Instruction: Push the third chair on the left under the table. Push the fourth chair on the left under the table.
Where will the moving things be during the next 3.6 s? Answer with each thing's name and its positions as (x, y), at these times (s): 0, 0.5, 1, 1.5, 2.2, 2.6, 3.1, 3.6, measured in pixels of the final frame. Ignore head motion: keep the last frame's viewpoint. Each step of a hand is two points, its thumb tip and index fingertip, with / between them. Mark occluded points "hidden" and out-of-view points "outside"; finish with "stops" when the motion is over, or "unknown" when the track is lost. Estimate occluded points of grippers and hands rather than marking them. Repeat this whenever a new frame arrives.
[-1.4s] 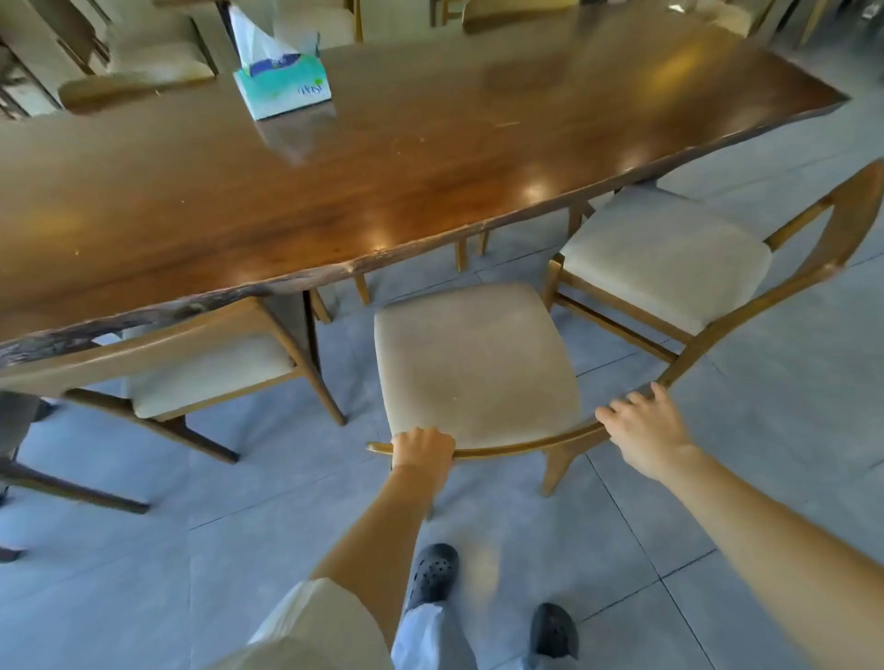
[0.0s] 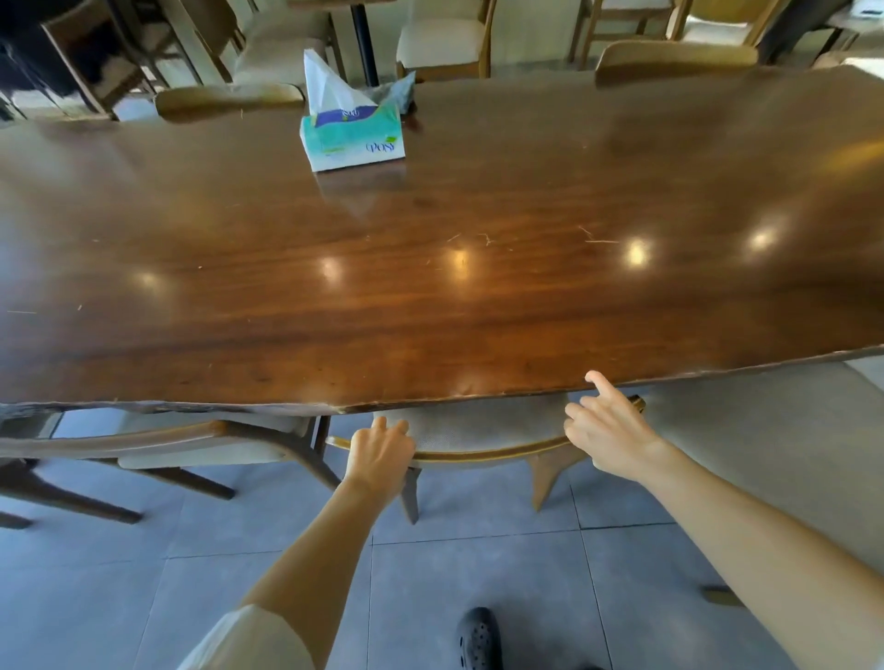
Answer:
wooden chair with beige seat: (477, 435) (477, 433) (502, 426) (441, 418) stops
wooden chair with beige seat: (780, 445) (780, 445) (780, 445) (780, 445) (780, 445) (780, 445) (778, 458) (744, 426)
left hand: (398, 454)/(398, 446) (397, 436)/(395, 418) (534, 437)/(520, 393) (830, 530)/(794, 444) outside outside outside outside
right hand: (591, 428)/(582, 428) (578, 416)/(570, 408) (648, 456)/(638, 406) outside outside outside outside outside

